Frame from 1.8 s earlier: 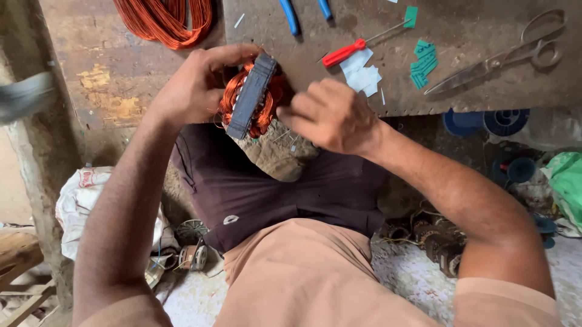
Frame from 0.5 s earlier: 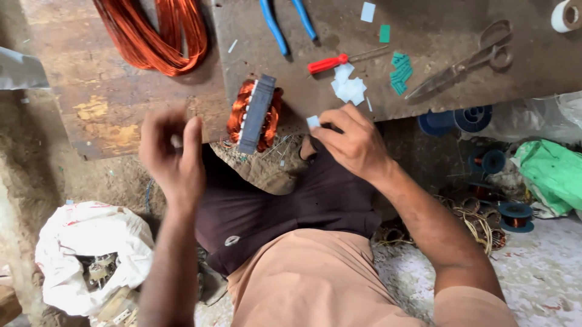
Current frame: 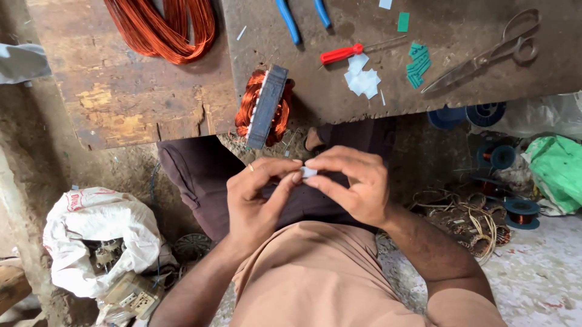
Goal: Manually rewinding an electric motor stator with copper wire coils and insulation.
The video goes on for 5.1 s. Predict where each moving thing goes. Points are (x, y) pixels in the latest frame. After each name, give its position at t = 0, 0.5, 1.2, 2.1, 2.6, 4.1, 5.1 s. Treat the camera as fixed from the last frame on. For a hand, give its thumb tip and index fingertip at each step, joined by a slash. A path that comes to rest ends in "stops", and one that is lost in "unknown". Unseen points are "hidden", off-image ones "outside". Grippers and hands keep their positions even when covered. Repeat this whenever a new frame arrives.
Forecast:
left hand: (295, 175)/(295, 164) (290, 177)/(288, 174) (258, 99)/(255, 68) (259, 91)/(259, 70) (265, 95)/(263, 72) (259, 101)/(260, 65) (244, 97)/(234, 47)
right hand: (313, 175)/(314, 164) (315, 182)/(315, 175) (287, 116)/(292, 113) (282, 110)/(289, 104) (286, 112)/(297, 107) (291, 126)/(289, 121) (286, 104)/(294, 85)

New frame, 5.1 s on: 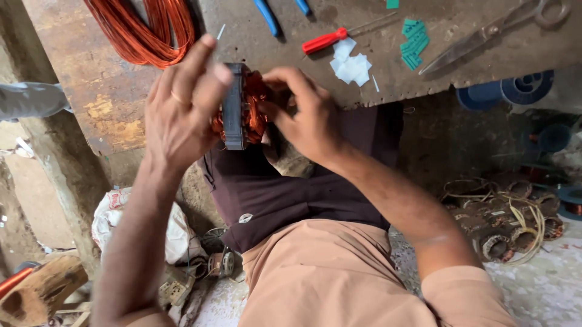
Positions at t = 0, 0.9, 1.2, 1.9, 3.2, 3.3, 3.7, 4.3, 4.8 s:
motor stator with copper windings: (237, 106) (241, 109) (242, 106) (246, 109) (236, 113) (236, 112) (250, 107) stops
left hand: (225, 98)/(202, 50) (223, 89)/(235, 71) (229, 86)/(243, 68) (231, 105)/(249, 69) (217, 91)/(214, 47) (224, 93)/(223, 56) (257, 113)/(258, 53) (220, 89)/(219, 69) (237, 98)/(243, 109)
right hand: (265, 102)/(268, 82) (272, 99)/(268, 84) (282, 109)/(273, 103) (260, 93)/(264, 50) (246, 161)/(259, 140) (246, 153)/(257, 139) (297, 107)/(295, 85) (273, 120)/(286, 81) (274, 113)/(281, 105)

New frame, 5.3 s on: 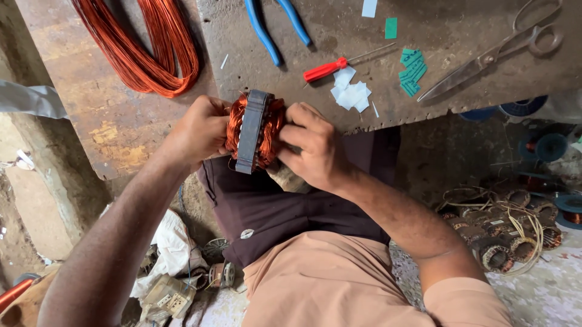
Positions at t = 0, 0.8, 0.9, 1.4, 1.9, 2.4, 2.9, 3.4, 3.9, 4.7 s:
left hand: (250, 121)/(252, 133) (252, 137)/(259, 129) (252, 129)/(259, 109) (231, 133)/(247, 121) (236, 133)/(251, 121) (240, 131)/(251, 118) (244, 126)/(251, 111) (249, 124)/(253, 107) (251, 123)/(249, 115) (237, 127)/(239, 138)
right hand: (277, 145)/(286, 137) (297, 129)/(293, 121) (284, 140)/(290, 134) (276, 143)/(294, 143) (276, 145)/(293, 143) (277, 144)/(290, 140) (279, 146)/(286, 140) (280, 155)/(283, 153) (275, 159)/(277, 152) (295, 152)/(288, 143)

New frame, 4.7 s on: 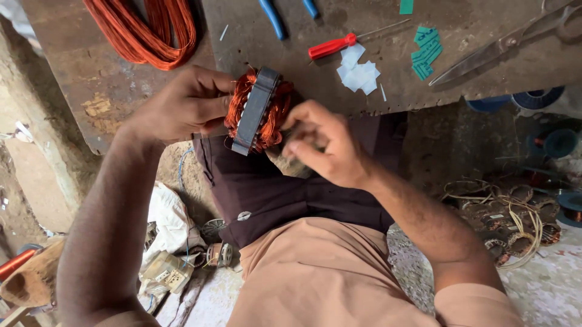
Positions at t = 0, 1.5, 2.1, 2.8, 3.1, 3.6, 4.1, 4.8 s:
left hand: (235, 107)/(237, 119) (244, 100)/(243, 92) (245, 100)/(252, 84) (243, 104)/(253, 84) (249, 98)/(250, 92) (249, 99)/(253, 83) (253, 102)/(252, 80) (211, 117)/(214, 110)
right hand: (296, 137)/(290, 128) (273, 147)/(278, 139) (274, 143)/(278, 136) (273, 144)/(277, 133) (273, 141)/(271, 132) (274, 135)/(273, 129) (281, 133)/(274, 124) (320, 119)/(327, 86)

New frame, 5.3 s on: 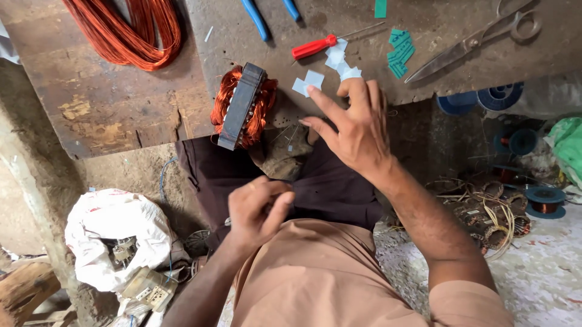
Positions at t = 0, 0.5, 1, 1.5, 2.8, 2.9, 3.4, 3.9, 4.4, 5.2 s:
motor stator with copper windings: (243, 106) (243, 106) (243, 106) (243, 106) (243, 106) (239, 103) (239, 104) (233, 101) (239, 101) (255, 101)
small white insulation paper piece: (301, 87) (308, 104) (305, 173) (296, 177) hidden hidden hidden hidden hidden hidden
small white insulation paper piece: (314, 80) (333, 69) stops
left hand: (287, 191)/(281, 190) (301, 187)/(296, 184) (294, 175)/(293, 165) (287, 179)/(287, 177) (227, 93)/(228, 84) (232, 101)/(235, 90) (238, 95)/(239, 92) (235, 94)/(236, 92) (236, 97)/(234, 94) (272, 78)/(243, 55)
right hand: (308, 121)/(316, 84) (307, 131)/(309, 96) (308, 174)/(309, 162) (302, 183)/(303, 174) (270, 119)/(274, 115) (274, 121)/(272, 113) (271, 114)/(263, 111) (263, 112)/(268, 110) (282, 126)/(259, 111) (265, 141)/(261, 127)

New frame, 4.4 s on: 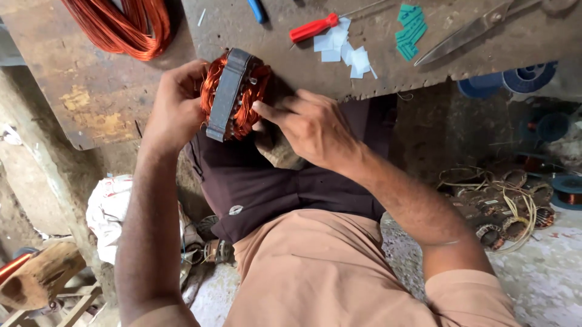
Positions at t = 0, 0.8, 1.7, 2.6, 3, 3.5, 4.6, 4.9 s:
motor stator with copper windings: (231, 94) (246, 94) (224, 103) (227, 94) (225, 84) (224, 79) (247, 112) (229, 122)
left hand: (229, 90)/(227, 87) (262, 70)/(232, 46) (241, 94)/(238, 65) (232, 81)/(233, 60) (237, 70)/(237, 51) (236, 66)/(232, 42) (254, 153)/(218, 120) (148, 104)/(156, 47)
right hand: (277, 120)/(251, 104) (259, 136)/(255, 122) (284, 99)/(275, 96) (248, 120)/(231, 114) (242, 127)/(228, 118) (243, 113)/(232, 109) (286, 139)/(285, 106) (281, 72)/(259, 27)

